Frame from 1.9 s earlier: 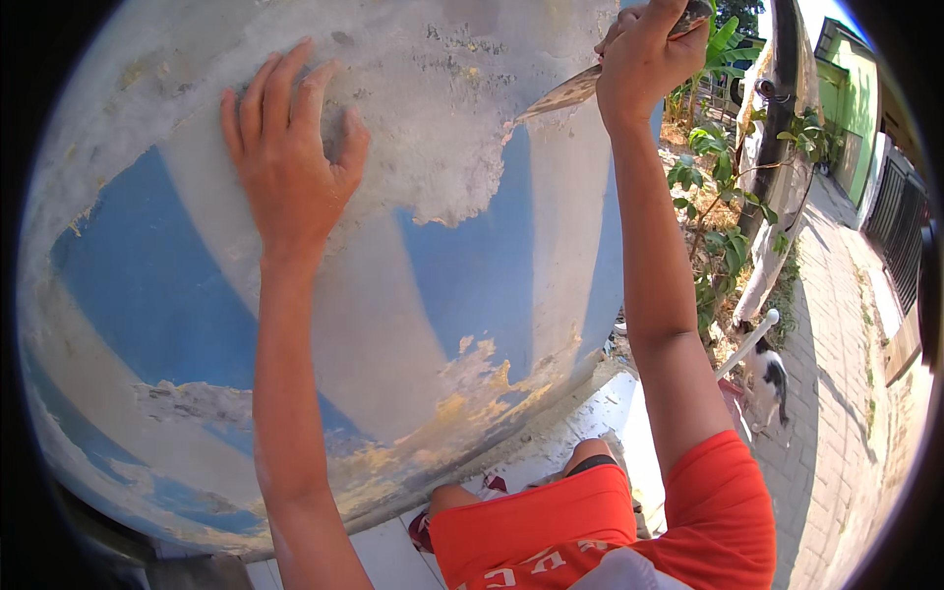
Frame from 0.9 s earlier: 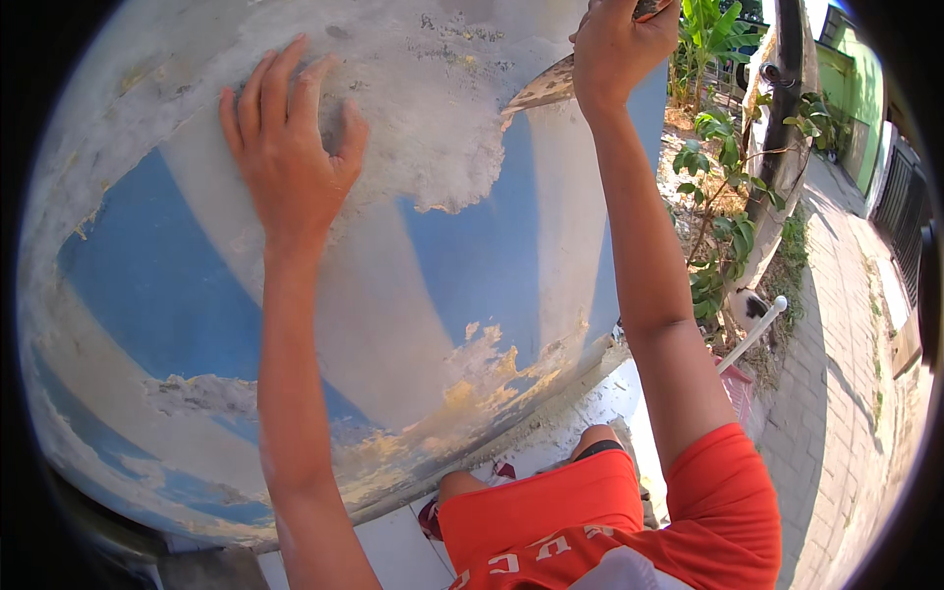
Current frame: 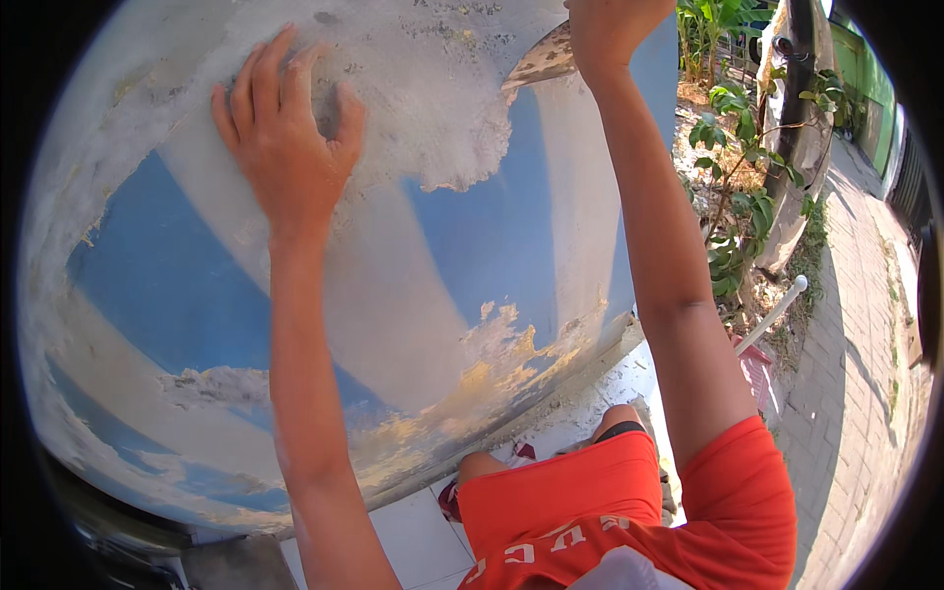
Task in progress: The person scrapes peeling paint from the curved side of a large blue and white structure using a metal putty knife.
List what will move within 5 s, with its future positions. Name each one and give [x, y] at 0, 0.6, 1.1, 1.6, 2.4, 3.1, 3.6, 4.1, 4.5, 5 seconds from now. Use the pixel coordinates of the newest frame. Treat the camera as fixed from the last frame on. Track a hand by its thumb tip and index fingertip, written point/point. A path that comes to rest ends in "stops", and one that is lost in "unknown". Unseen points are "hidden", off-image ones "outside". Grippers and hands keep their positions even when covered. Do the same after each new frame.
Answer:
metal putty knife with dark handle: [556, 53] [550, 87] [548, 71] [515, 93] [548, 74] [545, 73] [565, 63] [568, 68] stops

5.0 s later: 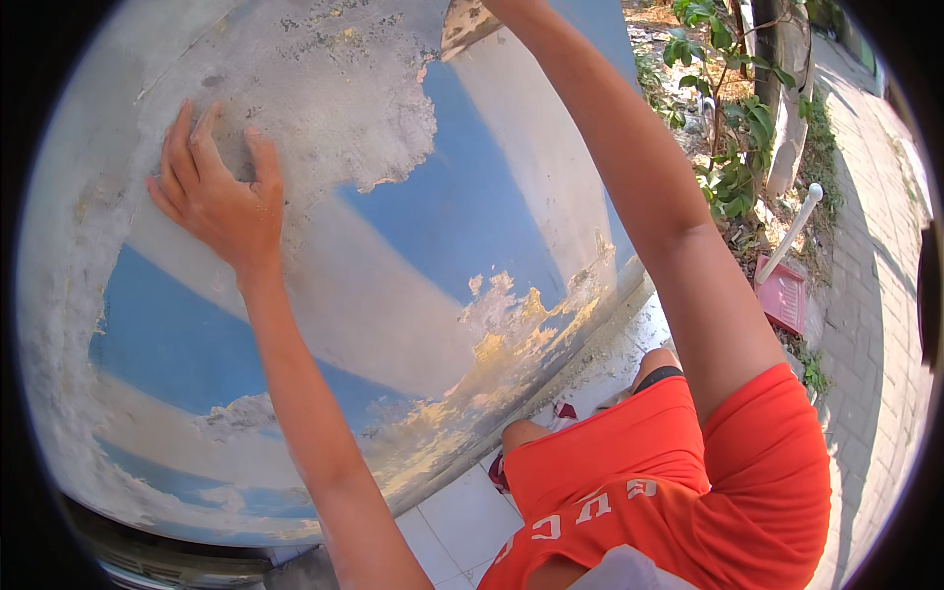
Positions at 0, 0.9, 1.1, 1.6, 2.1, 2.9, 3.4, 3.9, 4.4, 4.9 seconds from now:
metal putty knife with dark handle: [469, 21] [454, 26] [454, 27] [461, 27] [471, 27] [447, 36] [435, 35] [441, 32] [425, 41] [429, 37]

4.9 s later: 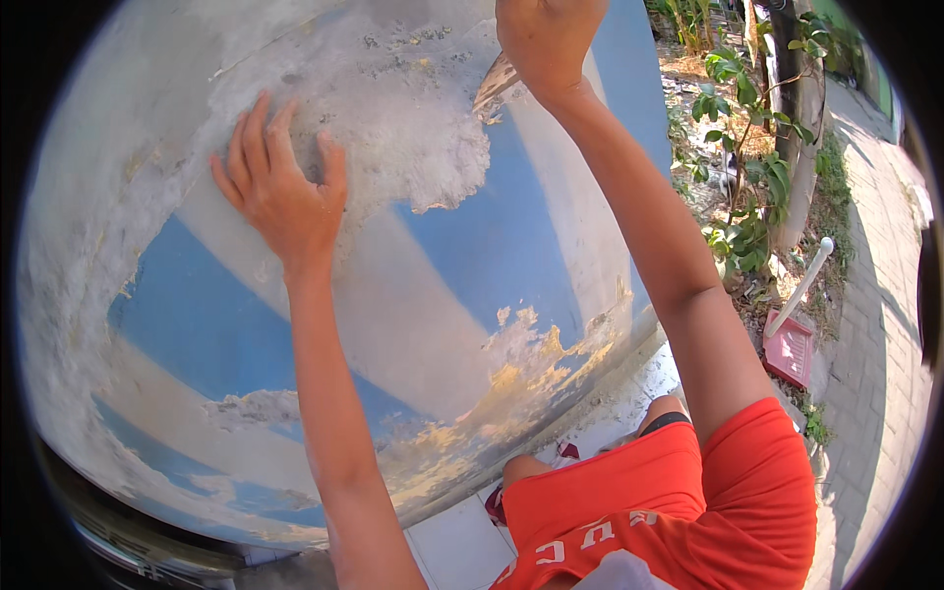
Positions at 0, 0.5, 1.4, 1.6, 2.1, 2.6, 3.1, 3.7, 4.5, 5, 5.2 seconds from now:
metal putty knife with dark handle: [500, 78] [495, 92] [508, 70] [503, 76] [525, 70] [501, 94] [518, 69] [539, 59] [544, 60] [528, 79] [514, 87]

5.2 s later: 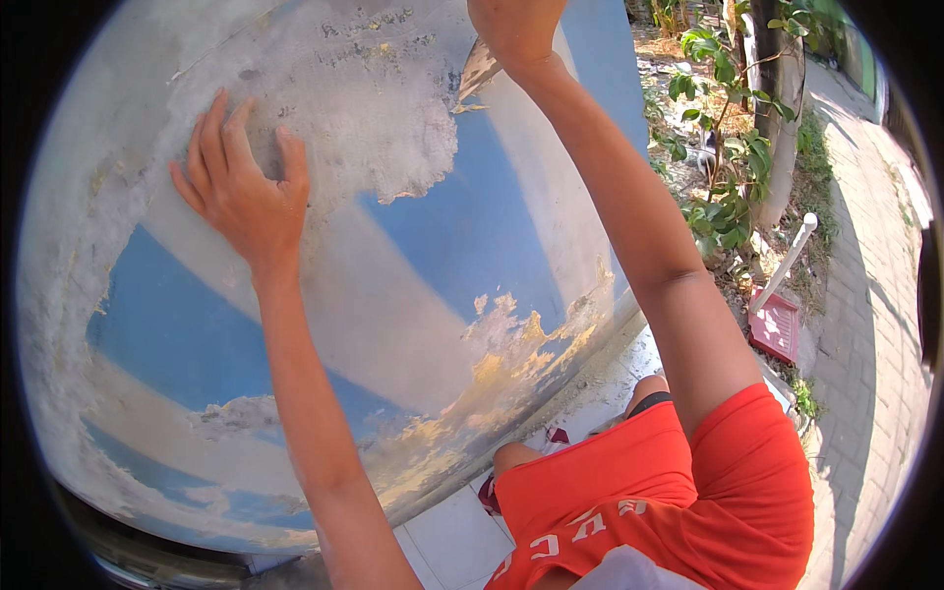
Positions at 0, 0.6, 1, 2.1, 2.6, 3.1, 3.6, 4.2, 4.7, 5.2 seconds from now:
metal putty knife with dark handle: [481, 65] [475, 68] [465, 72] [472, 73] [462, 78] [459, 83] [456, 79] [471, 73] [457, 76] [467, 76]

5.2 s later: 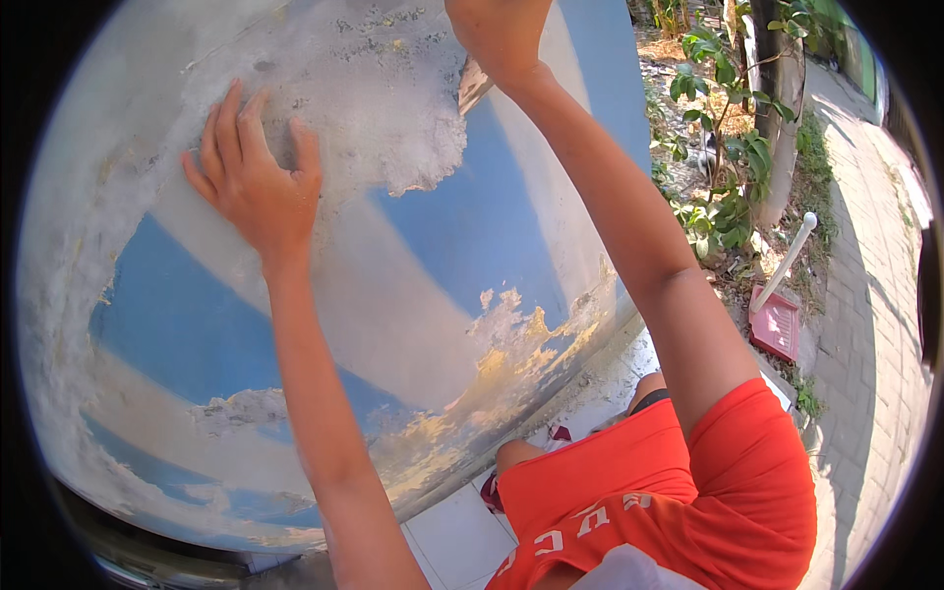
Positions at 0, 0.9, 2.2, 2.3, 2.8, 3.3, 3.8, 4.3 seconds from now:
metal putty knife with dark handle: [475, 81] [484, 71] [495, 61] [503, 58] [500, 65] [509, 40] [507, 44] [505, 48]

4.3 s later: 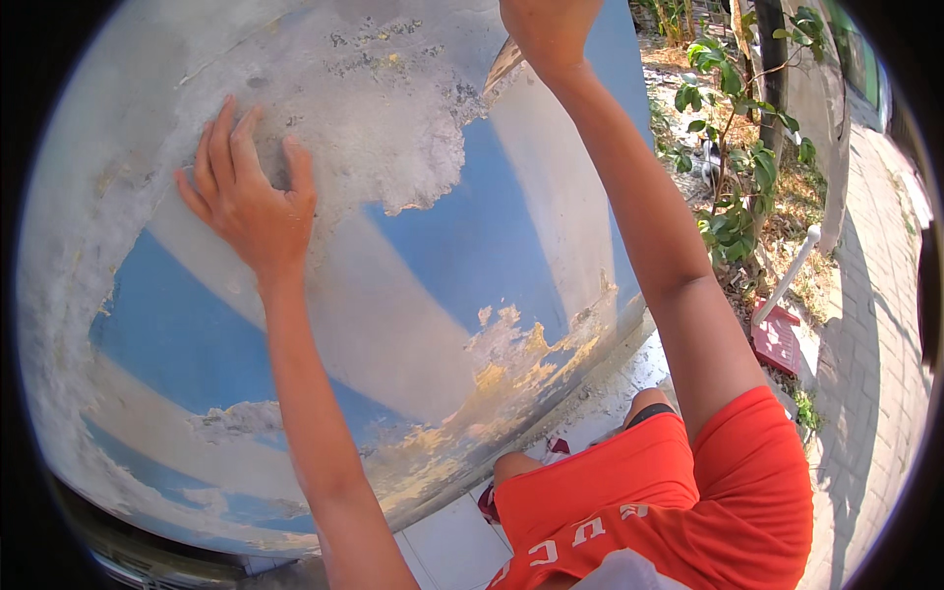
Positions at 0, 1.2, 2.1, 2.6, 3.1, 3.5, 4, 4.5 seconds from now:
metal putty knife with dark handle: [509, 58] [510, 64] [664, 200] [769, 471] [762, 430] [741, 418] [722, 339] [645, 102]
left hand: [290, 138]/[268, 110] [288, 135]/[267, 108] [289, 140]/[270, 107] [478, 193]/[473, 135] [480, 180]/[481, 131] [491, 221]/[498, 189] [401, 265]/[388, 279] [175, 127]/[139, 114]
right hand: outside outside [648, 171]/[659, 179] [770, 458]/[776, 460] [772, 415]/[758, 422] [753, 399]/[748, 399] [716, 312]/[732, 314] [722, 2]/[649, 14]

